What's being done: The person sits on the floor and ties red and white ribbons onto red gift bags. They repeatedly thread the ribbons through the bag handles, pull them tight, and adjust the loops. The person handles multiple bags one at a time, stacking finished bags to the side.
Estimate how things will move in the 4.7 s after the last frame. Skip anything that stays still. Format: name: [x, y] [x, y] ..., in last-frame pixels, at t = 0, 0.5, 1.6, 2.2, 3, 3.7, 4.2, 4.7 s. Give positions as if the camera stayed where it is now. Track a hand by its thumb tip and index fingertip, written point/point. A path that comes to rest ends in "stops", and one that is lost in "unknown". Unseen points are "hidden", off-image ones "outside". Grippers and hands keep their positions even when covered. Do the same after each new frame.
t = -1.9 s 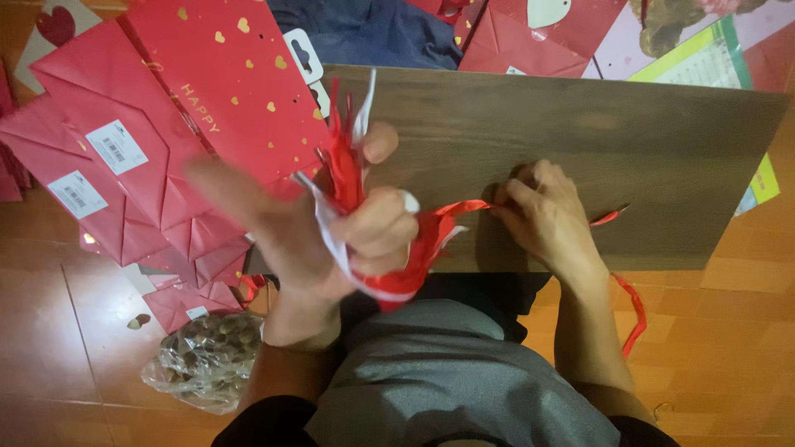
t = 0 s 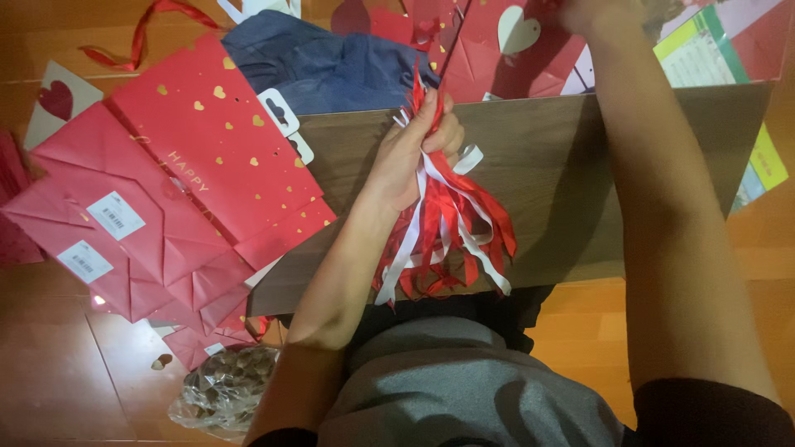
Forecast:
bunch of red and white ribbons: [441, 205] [446, 211] [433, 244] [475, 257] [468, 234] [453, 226] [445, 224] [444, 219]
red gift bag with gold hearts: hidden [519, 2] [459, 118] [466, 115] [456, 113] [471, 126] [458, 115] [455, 116]
left hand: [423, 91]/[448, 113] [461, 128]/[480, 126] [504, 156]/[486, 143] [519, 247]/[515, 238] [514, 159]/[503, 117] [481, 153]/[480, 158] [452, 131]/[454, 141] [469, 144]/[459, 124]

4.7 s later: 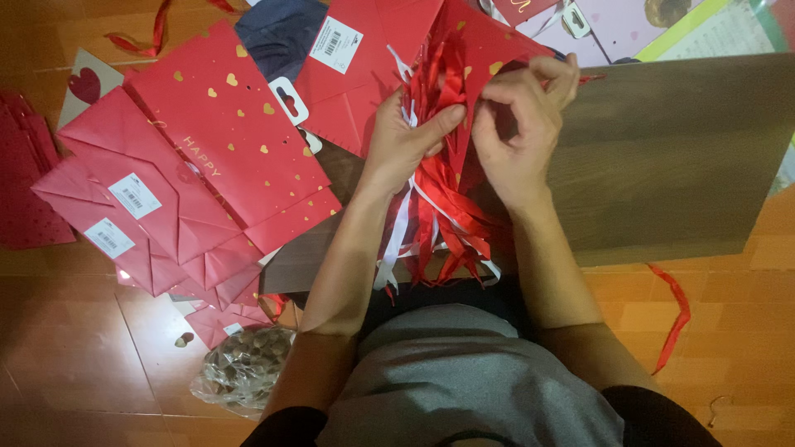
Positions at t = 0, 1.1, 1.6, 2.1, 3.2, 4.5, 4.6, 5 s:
left hand: [457, 109]/[448, 91] [461, 98]/[457, 90] [427, 77]/[431, 69] [426, 74]/[432, 63] [424, 73]/[434, 66] [411, 68]/[437, 83] [412, 68]/[438, 84] [429, 77]/[457, 74]
right hand: [481, 103]/[486, 99] [494, 101]/[500, 97] [492, 148]/[480, 128] [468, 165]/[465, 142] [472, 152]/[477, 148] [464, 154]/[473, 149] [469, 153]/[474, 148] [466, 144]/[481, 118]

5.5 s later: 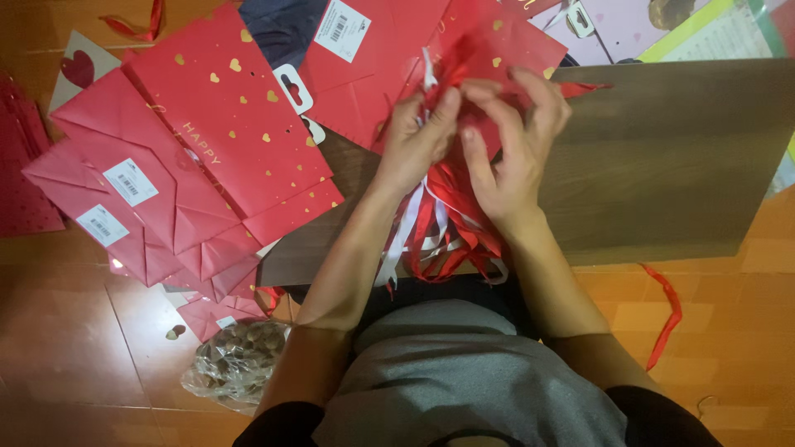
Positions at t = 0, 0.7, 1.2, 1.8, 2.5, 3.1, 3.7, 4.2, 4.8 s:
bunch of red and white ribbons: [441, 192] [445, 193] [442, 193] [441, 192] [443, 192] [445, 188] [448, 198] [453, 209] [447, 215]
red gift bag with gold hearts: [425, 60] [423, 63] [423, 61] [422, 61] [423, 63] [423, 63] [423, 66] [418, 67] [488, 80]
left hand: [450, 93]/[473, 101] [465, 107]/[484, 103] [455, 93]/[470, 100] [456, 95]/[478, 105] [450, 85]/[469, 108] [450, 84]/[465, 99] [484, 116]/[474, 100] [494, 153]/[481, 115] [495, 211]/[460, 189]
right hand: [468, 131]/[478, 104] [464, 127]/[469, 118] [454, 138]/[455, 123] [462, 135]/[465, 128] [465, 148]/[470, 143] [513, 128]/[530, 102] [515, 129]/[513, 103] [506, 113]/[501, 90] [486, 151]/[495, 122]

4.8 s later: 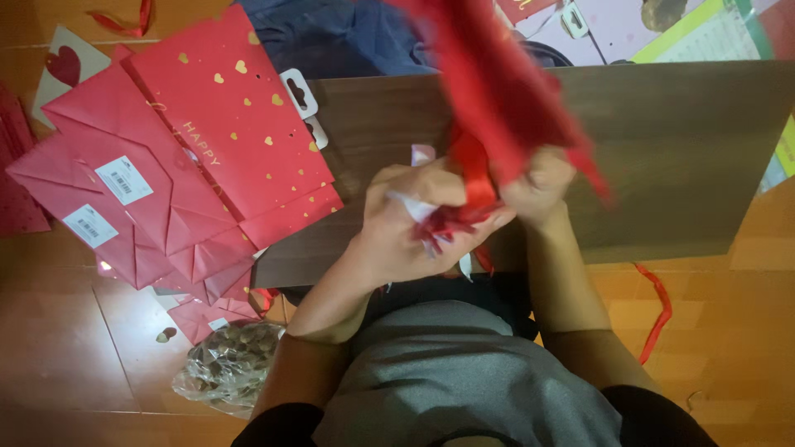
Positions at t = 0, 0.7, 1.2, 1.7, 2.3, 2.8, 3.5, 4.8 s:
bunch of red and white ribbons: [457, 217] [447, 212] [443, 206] [427, 200] [439, 188] [443, 186] [440, 180] [435, 184]
red gift bag with gold hearts: [497, 81] [413, 44] [413, 57] [408, 60] [406, 63] [402, 61] [398, 63] [404, 58]
left hand: [506, 214]/[472, 191] [478, 114]/[464, 86] [491, 122]/[483, 104] [415, 187]/[431, 146] [487, 94]/[461, 66] [478, 102]/[467, 88] [473, 91]/[461, 81] [457, 72]/[445, 59]
right hand: [492, 152]/[501, 123] [478, 148]/[481, 140] [456, 147]/[506, 74] [454, 140]/[488, 71] [469, 149]/[464, 133] [521, 113]/[515, 94] [498, 83]/[501, 78] [500, 81]/[491, 68]

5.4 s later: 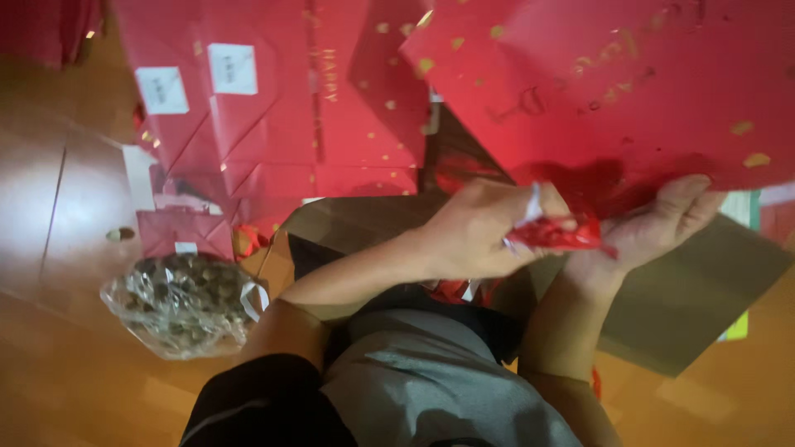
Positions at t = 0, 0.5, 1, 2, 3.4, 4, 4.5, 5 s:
bunch of red and white ribbons: [522, 236] [415, 204] [437, 211] [487, 224] [497, 239] [487, 178] [436, 128] [544, 223]
red gift bag with gold hearts: [602, 93] [371, 76] [323, 69] stops
left hand: [555, 247]/[552, 217] [440, 147]/[431, 126] [480, 144]/[484, 132] [540, 164]/[543, 161] [543, 163]/[557, 172] [426, 37]/[453, 80] [332, 31]/[358, 46] [552, 185]/[560, 197]
right hand: [683, 180]/[712, 159] [499, 100]/[509, 77] [496, 141]/[506, 109] [689, 164]/[687, 166] [559, 168]/[579, 147] [514, 265]/[500, 245] [596, 229]/[584, 223] [604, 195]/[589, 195]

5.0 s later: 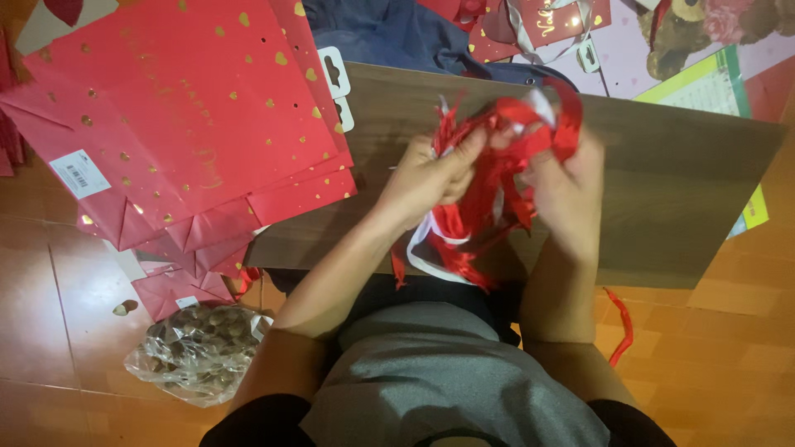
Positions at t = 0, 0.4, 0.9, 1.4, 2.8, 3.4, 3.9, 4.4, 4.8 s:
bunch of red and white ribbons: [478, 180] [469, 174] [450, 174] [446, 174] [461, 180] [464, 181] [464, 175] stops
left hand: [471, 138]/[488, 144] [449, 108]/[497, 106] [426, 78]/[472, 66] [387, 64]/[416, 69] [454, 113]/[475, 109] [458, 111]/[490, 113] [457, 104]/[491, 92] [460, 107]/[491, 92] [441, 102]/[472, 105]
right hand: [527, 131]/[514, 134] [490, 186]/[497, 181] [470, 222]/[474, 213] [519, 208]/[512, 206] [497, 138]/[495, 130] [466, 150]/[471, 147] [493, 132]/[487, 131] [472, 144]/[479, 128] [466, 157]/[472, 148]

